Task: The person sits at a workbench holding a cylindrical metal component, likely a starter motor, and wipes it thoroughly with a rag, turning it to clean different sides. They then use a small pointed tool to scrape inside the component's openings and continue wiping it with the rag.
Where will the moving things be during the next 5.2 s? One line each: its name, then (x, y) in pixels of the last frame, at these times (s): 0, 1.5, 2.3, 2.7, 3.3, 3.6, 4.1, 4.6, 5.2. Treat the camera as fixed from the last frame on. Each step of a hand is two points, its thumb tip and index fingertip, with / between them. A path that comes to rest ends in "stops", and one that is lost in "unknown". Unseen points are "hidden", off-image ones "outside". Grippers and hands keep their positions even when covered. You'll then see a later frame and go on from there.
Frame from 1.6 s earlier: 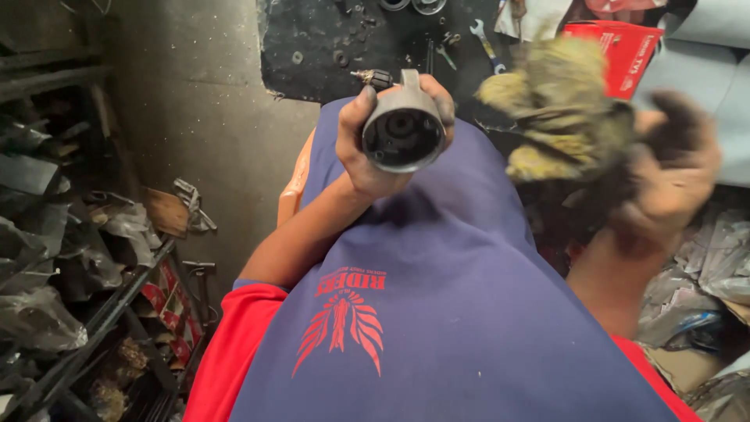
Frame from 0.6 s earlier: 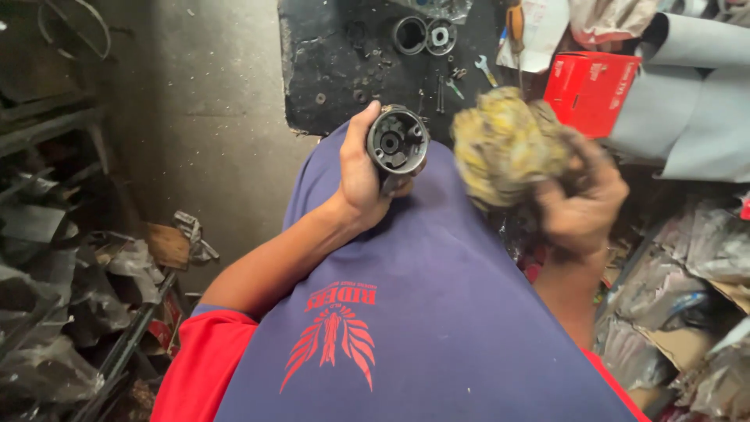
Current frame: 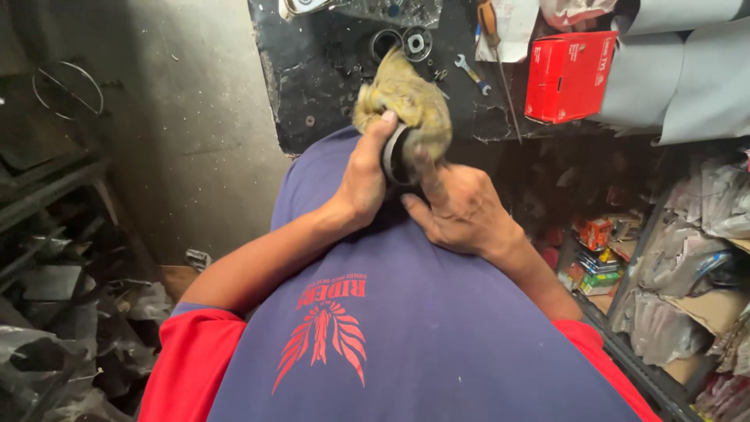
cylindrical metal motor housing: (401, 156) (398, 142) (402, 150) (387, 145) (397, 149) (395, 147) (407, 139) (422, 135) (427, 181)
dirty yellow rag: (407, 103) (454, 121) (460, 150) (428, 109) (397, 108) (463, 156) (426, 184) (435, 172) (519, 128)
left hand: (385, 111)/(425, 118) (385, 105)/(415, 145) (389, 108)/(422, 151) (377, 106)/(408, 134) (382, 107)/(417, 133) (380, 102)/(418, 150) (401, 138)/(413, 118) (419, 128)/(419, 115) (402, 124)/(446, 185)
right hand: (406, 201)/(416, 146) (496, 154)/(500, 124) (492, 148)/(516, 129) (404, 168)/(406, 120) (433, 157)/(422, 129) (503, 155)/(514, 127) (438, 177)/(438, 135) (435, 177)/(440, 162) (577, 140)/(601, 135)

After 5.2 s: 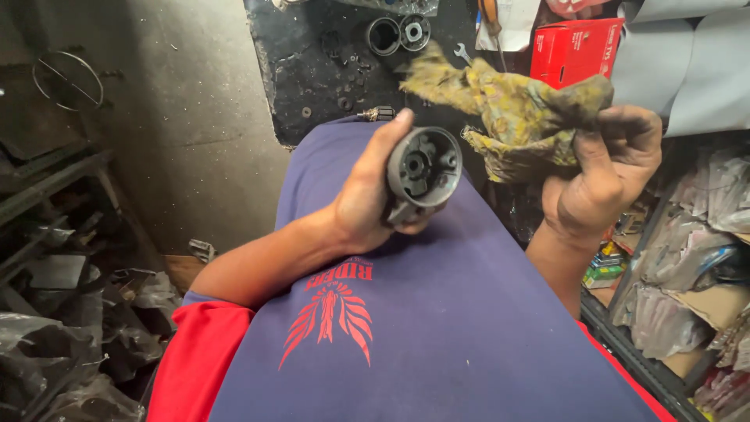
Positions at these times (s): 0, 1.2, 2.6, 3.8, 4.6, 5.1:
cylindrical metal motor housing: (424, 169) (416, 151) (445, 131) (427, 136) (414, 142) (394, 116)
dirty yellow rag: (521, 115) (379, 118) (486, 115) (501, 82) (423, 52) (558, 69)
left hand: (399, 110)/(444, 173) (424, 137)/(412, 133) (448, 119)/(438, 123) (393, 96)/(443, 136) (393, 105)/(432, 136) (364, 84)/(402, 103)
right hand: (581, 126)/(607, 121) (433, 203)/(414, 191) (454, 185)/(455, 185) (559, 112)/(562, 96) (442, 151)/(424, 131) (642, 60)/(649, 39)

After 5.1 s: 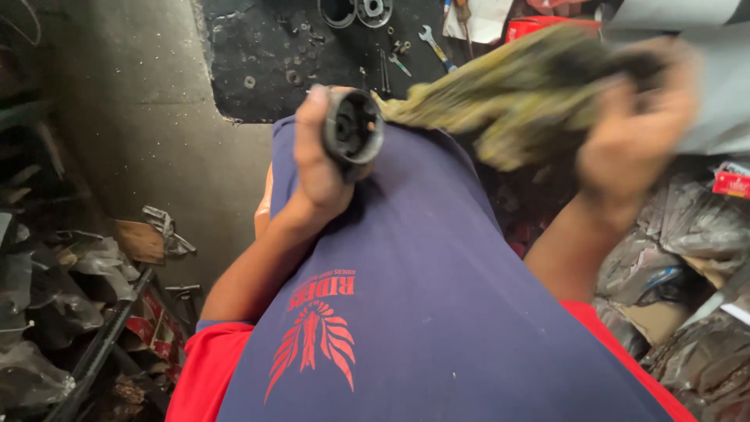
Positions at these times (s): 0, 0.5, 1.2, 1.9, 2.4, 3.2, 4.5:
cylindrical metal motor housing: (353, 129) (362, 128) (353, 126) (348, 122) (338, 112) (305, 71) (367, 121)
dirty yellow rag: (527, 94) (562, 49) (597, 7) stops
small metal scraper with green band: (400, 64) (400, 64) (400, 64) (400, 64) (400, 64) (400, 64) (426, 76)
long orange-handled screwdriver: (466, 33) (466, 33) (480, 26) (494, 20) (493, 16) (486, 32) (461, 5)
left hand: (320, 93)/(363, 112) (325, 83)/(383, 126) (313, 82)/(375, 122) (310, 75)/(369, 115) (298, 66)/(361, 96) (249, 41)/(333, 52) (336, 78)/(383, 126)

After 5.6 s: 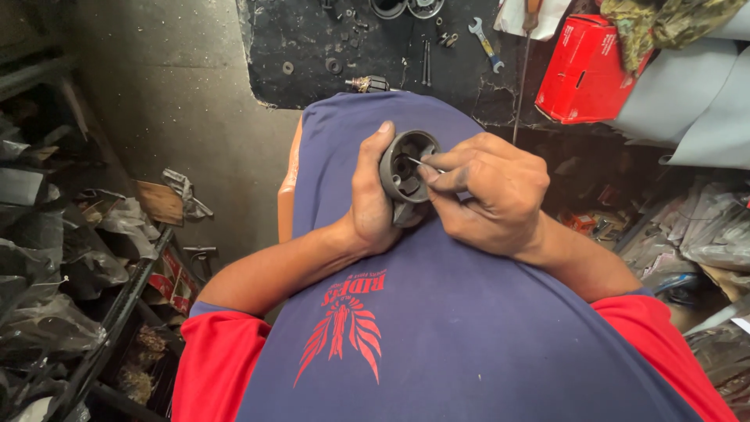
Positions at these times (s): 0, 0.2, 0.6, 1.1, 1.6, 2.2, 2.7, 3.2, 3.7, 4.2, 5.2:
cylindrical metal motor housing: (409, 168) (415, 175) (422, 161) (398, 151) (403, 162) (409, 180) (410, 170) (412, 183) (413, 186) (411, 199) (407, 169)
small metal scraper with green band: (422, 164) (425, 164) (431, 163) (440, 164) (416, 155) (413, 181) hidden hidden hidden hidden hidden
left hand: (377, 122)/(425, 159) (396, 116)/(426, 173) (402, 122)/(430, 160) (371, 105)/(415, 154) (391, 108)/(410, 165) (419, 124)/(415, 183) (407, 123)/(424, 174) (409, 133)/(427, 179) (407, 137)/(429, 176) (408, 156)/(428, 186) (394, 139)/(405, 156)
right hand: (423, 165)/(442, 175) (440, 165)/(442, 167) (441, 177)/(439, 173) (448, 180)/(453, 161) (430, 164)/(429, 153) (449, 182)/(416, 181) (438, 186)/(423, 174) (459, 210)/(433, 189) (450, 200)/(431, 191) (451, 214)/(432, 201) (433, 185)/(433, 165)

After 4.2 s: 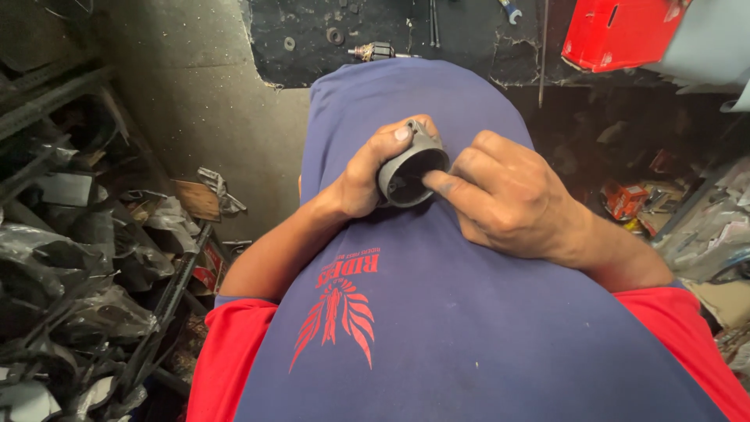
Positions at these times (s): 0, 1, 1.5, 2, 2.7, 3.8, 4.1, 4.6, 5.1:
cylindrical metal motor housing: (412, 173) (409, 143) (412, 152) (397, 146) outside (289, 8) (262, 12) (383, 132) (398, 150)
small metal scraper with green band: hidden hidden (427, 158) (468, 131) (536, 88) (493, 88) (491, 83) (492, 95) (537, 73)
left hand: (404, 127)/(432, 159) (389, 111)/(408, 130) (398, 118)/(420, 126) (391, 103)/(420, 127) outside (303, 18)/outside outside/(285, 12) (366, 63)/(417, 150) (410, 86)/(407, 172)
right hand: (457, 186)/(432, 173) (437, 157)/(433, 135) (440, 160)/(448, 157) (436, 174)/(431, 155) (532, 98)/(551, 93) (504, 96)/(511, 88) (498, 89)/(504, 80) (496, 92)/(504, 77) (540, 67)/(571, 64)

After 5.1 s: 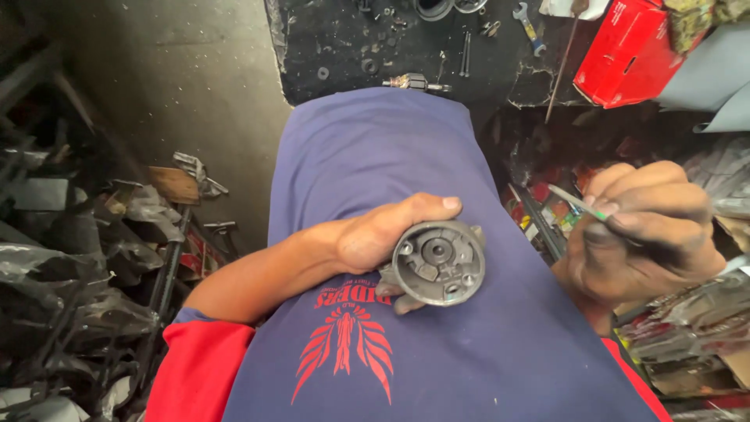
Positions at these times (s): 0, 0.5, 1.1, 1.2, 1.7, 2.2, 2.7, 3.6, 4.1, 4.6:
cylindrical metal motor housing: (438, 261) (448, 246) (445, 246) (444, 248) (437, 244) (428, 232) (435, 194) (473, 242) (557, 262) (564, 286)
small metal scraper with green band: (582, 205) (533, 264) (536, 273) (535, 276) (497, 275) (476, 266) (523, 194) (510, 245) (566, 264) (596, 271)
left hand: (454, 197)/(445, 282) (461, 188)/(456, 270) (464, 188)/(437, 270) (465, 192)/(437, 272) (457, 189)/(439, 270) (438, 164)/(437, 268) (422, 135)/(455, 223) (458, 188)/(497, 261) (559, 199)/(564, 284) (601, 237)/(562, 291)
right hand: (587, 202)/(617, 206) (559, 264)/(586, 268) (558, 292)/(580, 278) (566, 298)/(588, 279) (523, 277)/(544, 276) (479, 276)/(497, 280) (568, 183)/(578, 172) (525, 250)/(545, 266) (598, 256)/(628, 285) (635, 347)/(615, 329)

